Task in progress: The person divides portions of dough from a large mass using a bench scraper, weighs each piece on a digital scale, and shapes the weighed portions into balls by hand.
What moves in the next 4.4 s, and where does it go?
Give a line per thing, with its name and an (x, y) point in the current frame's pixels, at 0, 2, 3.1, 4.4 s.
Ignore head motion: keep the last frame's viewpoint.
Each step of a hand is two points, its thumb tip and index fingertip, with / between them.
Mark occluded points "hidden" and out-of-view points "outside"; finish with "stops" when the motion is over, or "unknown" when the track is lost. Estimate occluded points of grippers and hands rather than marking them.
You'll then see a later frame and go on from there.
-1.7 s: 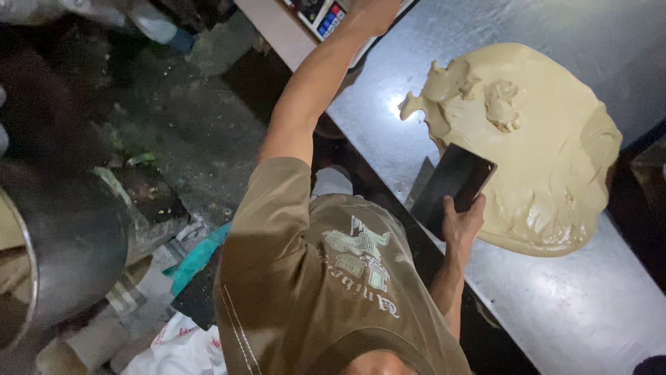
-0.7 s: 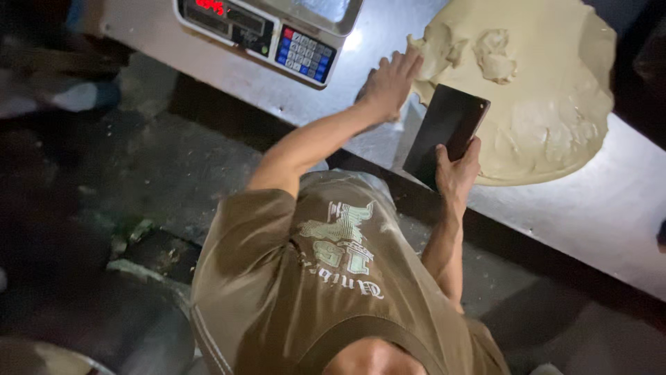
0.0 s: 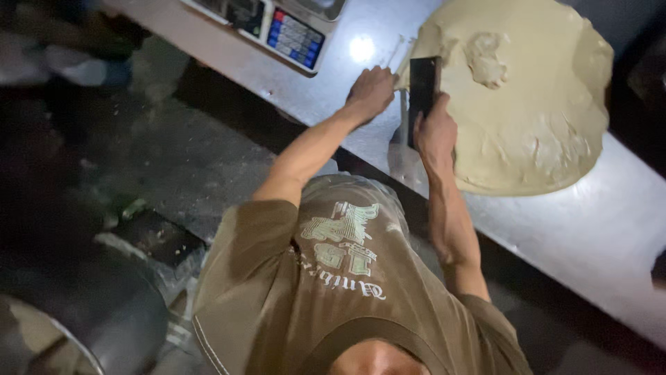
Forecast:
metal bench scraper: (423, 96) (413, 137) (435, 155) (372, 97)
left hand: (388, 90)/(389, 87) outside (352, 133)/(355, 132) (281, 35)/(283, 13)
right hand: (425, 113)/(444, 96) (412, 145)/(430, 137) (436, 158)/(449, 146) outside

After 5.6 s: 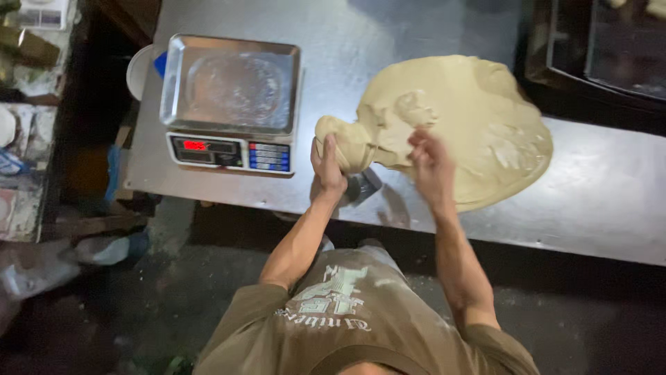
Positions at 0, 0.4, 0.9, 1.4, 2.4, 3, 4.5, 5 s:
dough portion: (346, 144) (420, 196) (394, 197) (439, 243) (569, 198) (453, 221) (536, 236) (576, 217)
left hand: (335, 142)/(337, 132) (400, 181)/(407, 180) (366, 188)/(380, 179) (430, 218)/(439, 222) (443, 225)/(443, 215) (425, 196)/(435, 194) (506, 202)/(513, 215) (466, 207)/(472, 212)
right hand: (405, 156)/(416, 128) (453, 170)/(429, 174) (410, 196)/(426, 169) (462, 228)/(439, 219) (576, 177)/(565, 187) (464, 226)/(483, 203) (563, 222)/(535, 213) (542, 196)/(548, 198)

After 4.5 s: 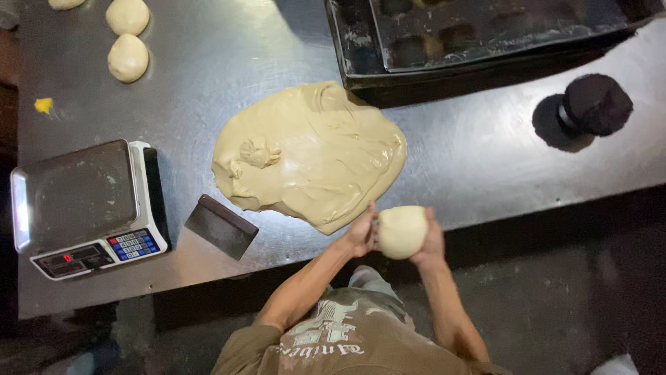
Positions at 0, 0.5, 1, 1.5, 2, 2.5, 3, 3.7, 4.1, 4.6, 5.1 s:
metal bench scraper: (222, 226) (222, 226) (222, 226) (222, 226) (222, 226) (222, 226) (222, 226) (240, 225) (309, 223) (260, 172) (241, 171)
dough portion: (402, 231) (451, 196) (339, 247) (292, 274) (225, 288) (237, 228) (105, 64) hidden hidden hidden hidden
dough portion: hidden hidden hidden hidden hidden hidden hidden hidden hidden (251, 174) (240, 221)
left hand: (373, 205)/(391, 213) (340, 222)/(356, 222) (316, 236)/(329, 227) (271, 258)/(273, 254) (202, 290)/(221, 271) (161, 265)/(180, 244) (184, 277)/(192, 264) (225, 223)/(227, 211) (263, 169)/(231, 148) (260, 184)/(262, 180) (242, 253)/(225, 239)
right hand: (434, 205)/(410, 204) (422, 183)/(435, 181) (346, 235)/(340, 223) (300, 262)/(298, 256) (218, 280)/(224, 239) (227, 263)/(221, 224) (86, 77)/(78, 34) (262, 232)/(263, 209) (314, 254)/(327, 225) (283, 184)/(286, 168) (251, 168)/(246, 145)

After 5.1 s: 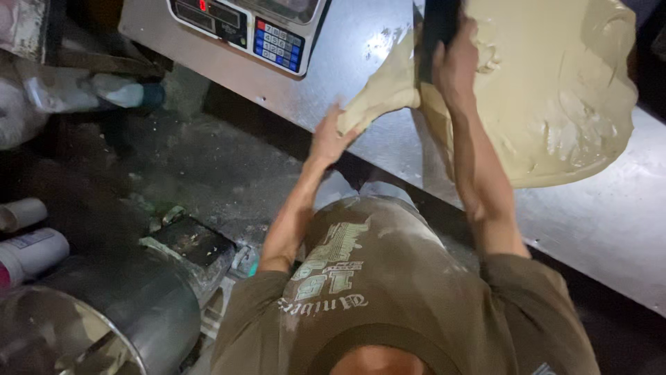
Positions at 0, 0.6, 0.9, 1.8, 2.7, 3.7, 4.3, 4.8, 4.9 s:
metal bench scraper: (438, 36) (437, 112) (441, 112) (409, 118) (457, 104) (415, 71) (410, 66) (341, 42) (308, 4)
dough portion: (383, 92) (389, 73) (388, 86) (375, 91) outside outside stops
left hand: (360, 127)/(354, 100) (396, 90)/(402, 68) (372, 105)/(378, 86) (375, 132)/(397, 74) outside (220, 134)/(206, 123) (172, 0)/outside outside outside
right hand: (442, 38)/(469, 5) (435, 136)/(452, 122) (437, 134)/(456, 123) (408, 136)/(428, 126) (441, 124)/(466, 108) (415, 91)/(430, 75) (412, 91)/(435, 71) (349, 74)/(377, 52) (321, 40)/(344, 19)

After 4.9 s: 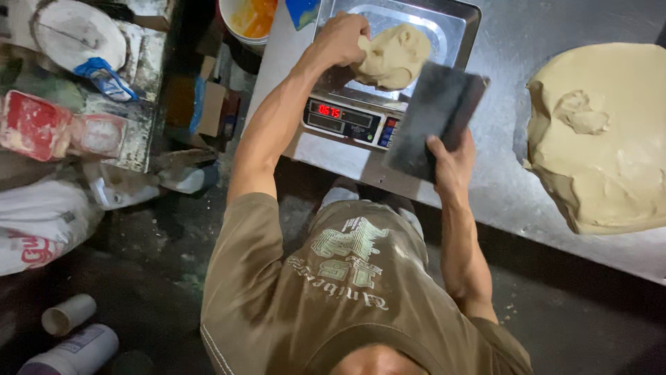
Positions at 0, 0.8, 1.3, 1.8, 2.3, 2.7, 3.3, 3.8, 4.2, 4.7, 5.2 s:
metal bench scraper: (437, 120) (517, 65) (650, 201) (532, 151) (481, 149) (490, 172) stops
dough portion: (392, 56) (392, 56) (392, 56) (392, 56) (392, 56) (381, 69) (458, 73) (471, 160) (516, 240) (503, 271) (476, 283)
small dough scrap: hidden (300, 16) (566, 165) stops
left hand: (360, 57)/(363, 36) (362, 44)/(296, 19) (467, 229)/(479, 205) (411, 218)/(403, 191) (383, 174)/(377, 151) (366, 129)/(364, 124) (389, 124)/(388, 108) (433, 133)/(444, 120) (485, 194)/(485, 200) (453, 209)/(468, 206) (460, 224)/(460, 223)
right hand: (433, 138)/(449, 119) (497, 79)/(517, 60) (624, 214)/(654, 208) (523, 160)/(535, 145) (481, 152)/(505, 138) (389, 114)/(379, 98) (471, 82)/(482, 50) (519, 161)/(552, 144) (539, 208)/(513, 195) (489, 247)/(523, 220) (482, 262)/(464, 256)

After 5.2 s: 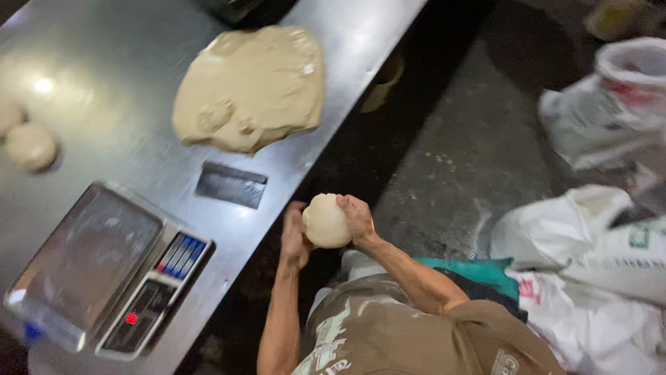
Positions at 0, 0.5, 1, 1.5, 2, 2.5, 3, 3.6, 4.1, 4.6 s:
dough portion: (327, 220) (283, 216) (356, 181) (374, 33) (321, 71) (307, 172) (253, 221) (306, 158) (350, 25) (282, 104)
left hand: (294, 213)/(307, 207) (256, 213)/(276, 202) (319, 198)/(331, 197) (307, 185)/(315, 182) (319, 151)/(310, 142) (293, 170)/(311, 167) (243, 212)/(259, 195) (290, 179)/(284, 177) (266, 195)/(275, 194) (299, 163)/(305, 156)
right hand: (337, 199)/(335, 210) (317, 206)/(326, 180) (383, 171)/(357, 181) (365, 69)/(376, 71) (349, 95)/(333, 99) (330, 151)/(317, 167) (301, 167)/(298, 162) (338, 131)/(318, 146) (350, 58)/(360, 50) (319, 117)/(312, 111)

